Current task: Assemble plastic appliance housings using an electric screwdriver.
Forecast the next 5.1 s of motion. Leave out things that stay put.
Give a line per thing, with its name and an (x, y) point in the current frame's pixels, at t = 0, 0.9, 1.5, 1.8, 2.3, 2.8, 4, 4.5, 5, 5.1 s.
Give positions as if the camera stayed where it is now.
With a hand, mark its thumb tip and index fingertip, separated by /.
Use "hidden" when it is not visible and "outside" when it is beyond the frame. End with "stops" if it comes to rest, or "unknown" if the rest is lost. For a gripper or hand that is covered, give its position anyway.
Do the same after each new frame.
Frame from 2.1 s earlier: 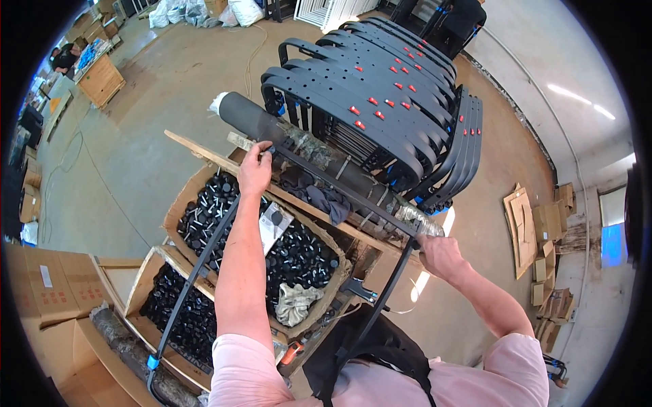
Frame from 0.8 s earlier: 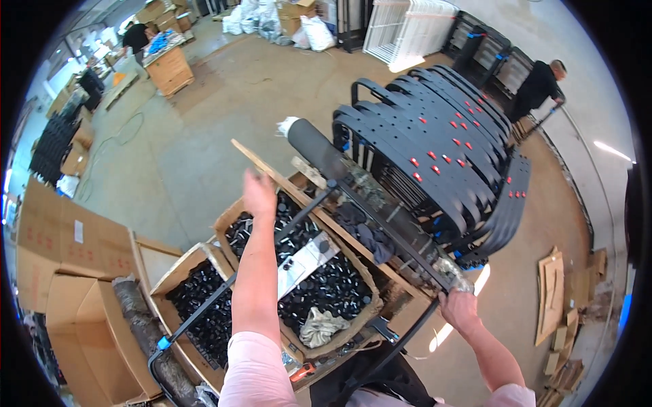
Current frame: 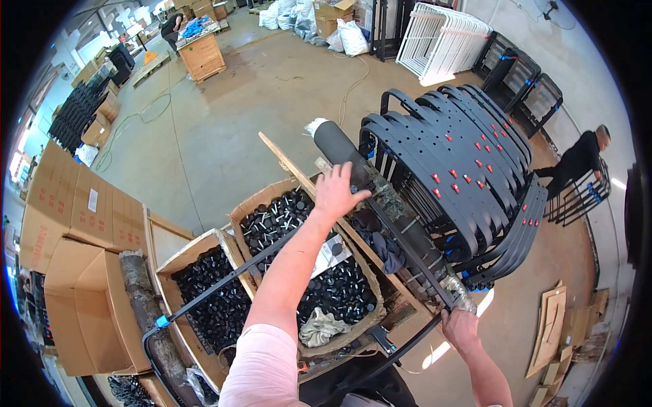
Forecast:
black round plastic knob: hidden hidden hidden hidden (303, 201) (332, 298) (349, 366) (333, 338) (244, 260) (237, 258)
black round plastic knob: hidden hidden hidden hidden hidden (313, 299) (328, 395) (339, 392) (337, 392) (333, 392)
left hand: (364, 193)/(345, 165) (348, 189)/(340, 185) (296, 216)/(293, 203) (296, 212)/(295, 203) (303, 209)/(297, 205) (326, 304)/(317, 298) (332, 401)/(332, 390) (336, 405)/(340, 395) (334, 401)/(336, 392) (334, 399)/(335, 390)
right hand: (445, 314)/(458, 314) (450, 315)/(461, 314) (450, 313)/(463, 309) (447, 315)/(459, 311) (443, 316)/(455, 312) (348, 318)/(340, 295) (349, 373)/(343, 363) (336, 347)/(327, 335) (249, 268)/(239, 260) (243, 263)/(233, 256)

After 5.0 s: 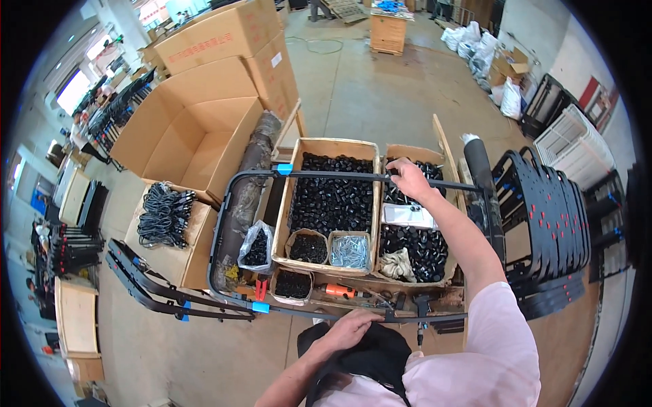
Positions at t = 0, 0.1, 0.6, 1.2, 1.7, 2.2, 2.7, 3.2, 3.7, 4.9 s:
black round plastic knob: (393, 172) (386, 169) (377, 175) (377, 172) (375, 173) (385, 169) (381, 171) (386, 170) (386, 171) (381, 174)
left hand: (371, 325)/(379, 318) (370, 325)/(377, 317) (375, 329)/(380, 324) (377, 328)/(374, 318) (380, 324)/(381, 317) (379, 328)/(380, 314) (385, 324)/(386, 312) (382, 322)/(385, 316) (384, 325)/(382, 310) (379, 327)/(381, 314)
right hand: (394, 179)/(389, 170) (389, 174)/(384, 166) (375, 172)/(378, 167) (380, 175)/(384, 168) (373, 166)/(384, 165) (378, 169)/(385, 164) (373, 165)/(387, 160) (399, 169)/(398, 167) (391, 168)/(392, 167) (396, 175)/(396, 172)

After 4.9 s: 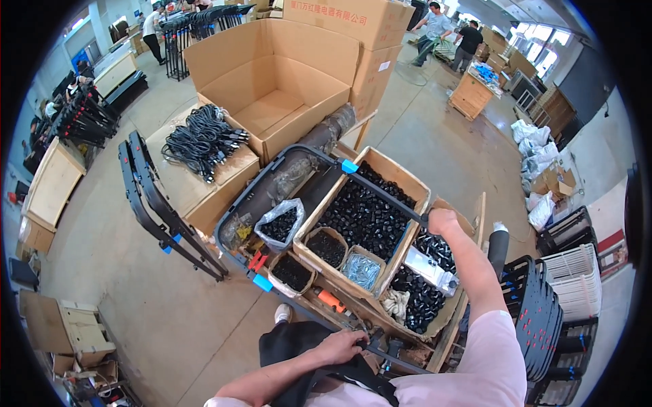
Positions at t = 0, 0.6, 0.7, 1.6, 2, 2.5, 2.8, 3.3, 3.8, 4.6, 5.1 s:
black round plastic knob: (363, 343) (377, 345) stops
bundled black power cord: hidden hidden hidden (190, 155) (180, 146) (138, 88) (158, 97) (296, 280) (312, 285) (313, 283) (308, 278)
left hand: (360, 352)/(366, 340) (374, 347)/(375, 340) (368, 346)/(379, 331) (191, 159)/(190, 164) (179, 143)/(182, 148) (143, 80)/(147, 85) (161, 89)/(168, 95) (287, 296)/(285, 292) (300, 299)/(291, 290) (299, 295)/(291, 283) (298, 292)/(289, 279)
right hand: (437, 228)/(437, 225) (421, 216)/(427, 211) (424, 218)/(432, 213) (374, 337)/(390, 332) (371, 353)/(383, 348) (379, 363)/(386, 356) (374, 359)/(381, 353) (374, 364)/(379, 357) (373, 353)/(378, 351) (364, 352)/(367, 352) (360, 337)/(369, 334)

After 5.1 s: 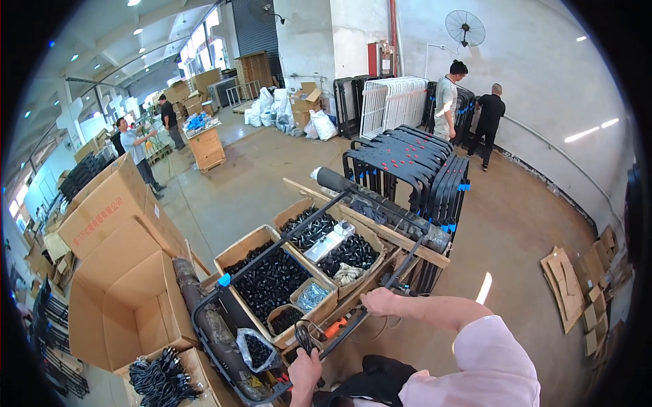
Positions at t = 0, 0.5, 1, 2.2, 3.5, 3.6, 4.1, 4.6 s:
bundled black power cord: (306, 341) (306, 347) (333, 329) (337, 318) outside outside outside (303, 405)
left hand: (316, 351)/(304, 357) (313, 351)/(311, 349) (333, 341)/(341, 345) (325, 342)/(315, 332) outside/(301, 401) outside/(293, 401) (283, 398)/(289, 397) (285, 397)/(291, 396)
right hand: (368, 307)/(367, 300) (363, 310)/(364, 301) (332, 283)/(319, 291) (373, 303)/(358, 311) (330, 406)/(333, 404) (321, 406)/(325, 404) (312, 405)/(319, 405) (312, 406)/(315, 406)

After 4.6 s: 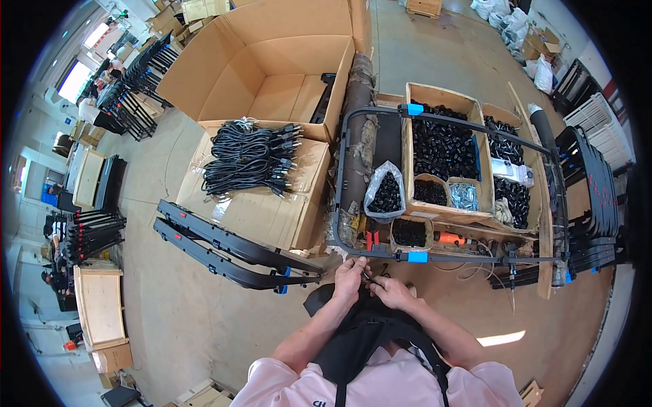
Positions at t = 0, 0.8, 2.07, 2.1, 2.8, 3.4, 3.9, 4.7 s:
bundled black power cord: (368, 278) (365, 283) (358, 269) (358, 267) (362, 245) (362, 243) (365, 240) (354, 208)
left hand: (363, 257)/(367, 261) (368, 294)/(368, 293) (356, 286)/(359, 284) (356, 284)/(359, 283) (361, 259)/(365, 263) (364, 258)/(369, 260) (364, 256)/(368, 260) (345, 254)/(345, 253)
right hand: (372, 287)/(371, 287) (366, 268)/(362, 273) (365, 187)/(364, 197) (363, 185)/(363, 195) (355, 202)/(356, 209) (349, 207)/(354, 208) (389, 188)/(390, 187) (373, 191)/(373, 188)

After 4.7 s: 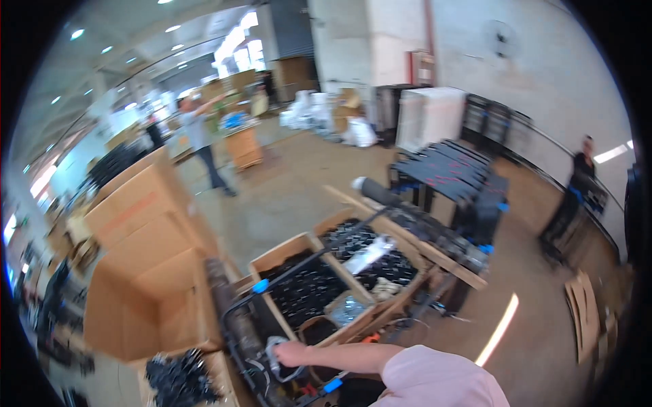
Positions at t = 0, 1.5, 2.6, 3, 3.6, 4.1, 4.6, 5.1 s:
left hand: outside (307, 404)/(299, 397) outside (287, 406)/outside (287, 398)/(286, 398) (283, 398)/(281, 396) stops
right hand: (284, 358)/(283, 356) (328, 373)/(326, 372) outside outside outside outside outside outside

